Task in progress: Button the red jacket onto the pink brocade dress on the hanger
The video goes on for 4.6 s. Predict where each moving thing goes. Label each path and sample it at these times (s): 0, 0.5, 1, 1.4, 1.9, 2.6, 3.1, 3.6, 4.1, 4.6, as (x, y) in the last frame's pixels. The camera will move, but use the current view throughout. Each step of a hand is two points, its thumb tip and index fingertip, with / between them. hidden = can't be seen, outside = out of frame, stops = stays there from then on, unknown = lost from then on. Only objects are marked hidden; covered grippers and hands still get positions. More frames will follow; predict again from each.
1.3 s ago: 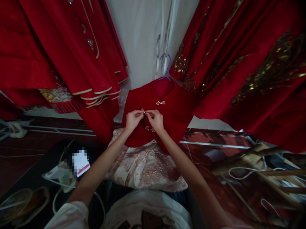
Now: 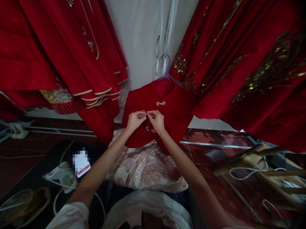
left hand: (146, 117)/(146, 114) (146, 116)/(146, 113) (144, 125)/(144, 120) (148, 134)/(149, 130) (148, 132)/(149, 131) (147, 133)/(147, 130) (145, 130)/(147, 129) stops
right hand: (149, 113)/(147, 112) (149, 114)/(147, 112) (155, 121)/(153, 119) (154, 133)/(155, 131) (155, 132)/(157, 129) (151, 130)/(151, 128) stops

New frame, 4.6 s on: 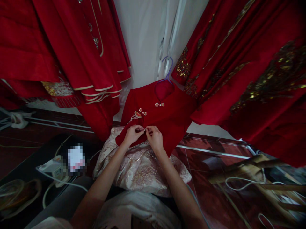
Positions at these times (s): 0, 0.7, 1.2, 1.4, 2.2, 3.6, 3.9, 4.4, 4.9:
red jacket with gold clasps: (157, 116) (157, 117) (157, 116) (157, 116) (157, 117) (158, 119) (155, 119) (161, 96) (124, 121)
pink brocade dress: (142, 167) (142, 167) (142, 167) (142, 167) (142, 167) (142, 167) (142, 167) (142, 167) (146, 149)
left hand: (143, 131)/(144, 130) (144, 132)/(144, 130) (146, 131)/(144, 130) (146, 127)/(145, 126) (146, 113)/(148, 113) (162, 106)/(162, 104) (152, 104)/(150, 106) (145, 94)/(142, 94) (138, 90)/(137, 93)
right hand: (148, 130)/(146, 128) (156, 125)/(154, 123) (148, 131)/(148, 129) (149, 130)/(149, 129) (152, 131)/(152, 129) (165, 98)/(164, 95) (161, 93)/(170, 95) (183, 92)/(184, 100) (190, 100)/(189, 100)

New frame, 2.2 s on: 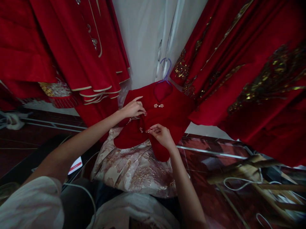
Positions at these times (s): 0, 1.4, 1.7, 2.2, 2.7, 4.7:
red jacket with gold clasps: (156, 118) (156, 120) (154, 119) (159, 97) (121, 122) (121, 122)
pink brocade dress: (141, 168) (141, 168) (141, 168) (141, 168) (144, 150) (149, 152)
left hand: (145, 114)/(147, 114) (161, 107)/(160, 104) (151, 105)/(149, 107) (144, 94)/(141, 95) (137, 91)/(136, 94) (161, 120)/(161, 121)
right hand: (150, 131)/(150, 129) (163, 99)/(163, 96) (159, 94)/(168, 95) (181, 92)/(182, 101) (188, 100)/(187, 101) unknown

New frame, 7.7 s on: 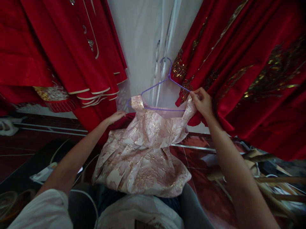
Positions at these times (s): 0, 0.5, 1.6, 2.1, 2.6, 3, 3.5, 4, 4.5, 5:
red jacket with gold clasps: (123, 122) (121, 128) (121, 126) (123, 111) (138, 113) (136, 114) (136, 116) (139, 112) (144, 112) (148, 112)
pink brocade dress: (147, 149) (145, 151) (147, 151) (147, 150) (149, 153) (141, 169) stops
left hand: (126, 115)/(125, 117) (127, 123)/(129, 123) (136, 120)/(137, 120) (133, 87)/(132, 88) (153, 88)/(152, 90) (150, 93)/(147, 95) (148, 93)/(146, 97) (146, 94)/(145, 95) (148, 98)/(146, 98) (149, 102)/(149, 102)
right hand: (192, 93)/(192, 95) (192, 93)/(193, 95) (192, 93)/(193, 95) (193, 91)/(194, 94) (181, 94)/(184, 101) (168, 101)/(169, 106) (159, 103)/(159, 107) unknown

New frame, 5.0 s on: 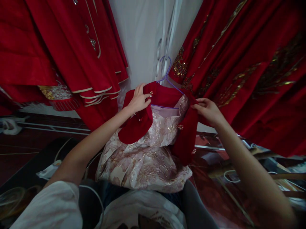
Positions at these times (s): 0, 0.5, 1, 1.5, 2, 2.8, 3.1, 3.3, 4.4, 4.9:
red jacket with gold clasps: (151, 109) (157, 117) (158, 118) (157, 118) (158, 119) (158, 114) (158, 113) (158, 113) (157, 116) (156, 116)
left hand: (150, 100)/(151, 100) (157, 115)/(156, 117) (155, 113)/(154, 110) (156, 113)/(158, 111) (158, 112)/(158, 112) (155, 110)/(158, 112) (154, 110)/(157, 114) (152, 110)/(155, 113) (140, 110)/(140, 110) (142, 111)/(141, 110)
right hand: (192, 105)/(194, 102) (159, 112)/(161, 109) (159, 112)/(161, 107) (161, 108)/(161, 106) (160, 110)/(160, 106) (158, 129)/(160, 117) (157, 125)/(160, 118) (158, 124)/(161, 119) (149, 113)/(149, 111) (144, 110)/(143, 110)

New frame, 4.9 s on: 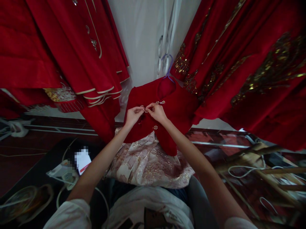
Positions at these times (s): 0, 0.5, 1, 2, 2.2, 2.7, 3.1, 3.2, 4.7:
left hand: (145, 110)/(144, 109) (142, 112)/(141, 110) (136, 114)/(138, 112) (143, 125)/(144, 124) (142, 120)/(142, 120) (141, 120)/(141, 120) (140, 123)/(141, 122) (140, 124)/(141, 122) (140, 126)/(140, 124)
right hand: (147, 109)/(146, 109) (145, 109)/(144, 109) (153, 120)/(152, 118) (154, 133)/(155, 128) (157, 128)/(157, 122) (145, 124)/(145, 121) (144, 125)/(145, 122) (145, 125)/(144, 123) (155, 128)/(153, 125)

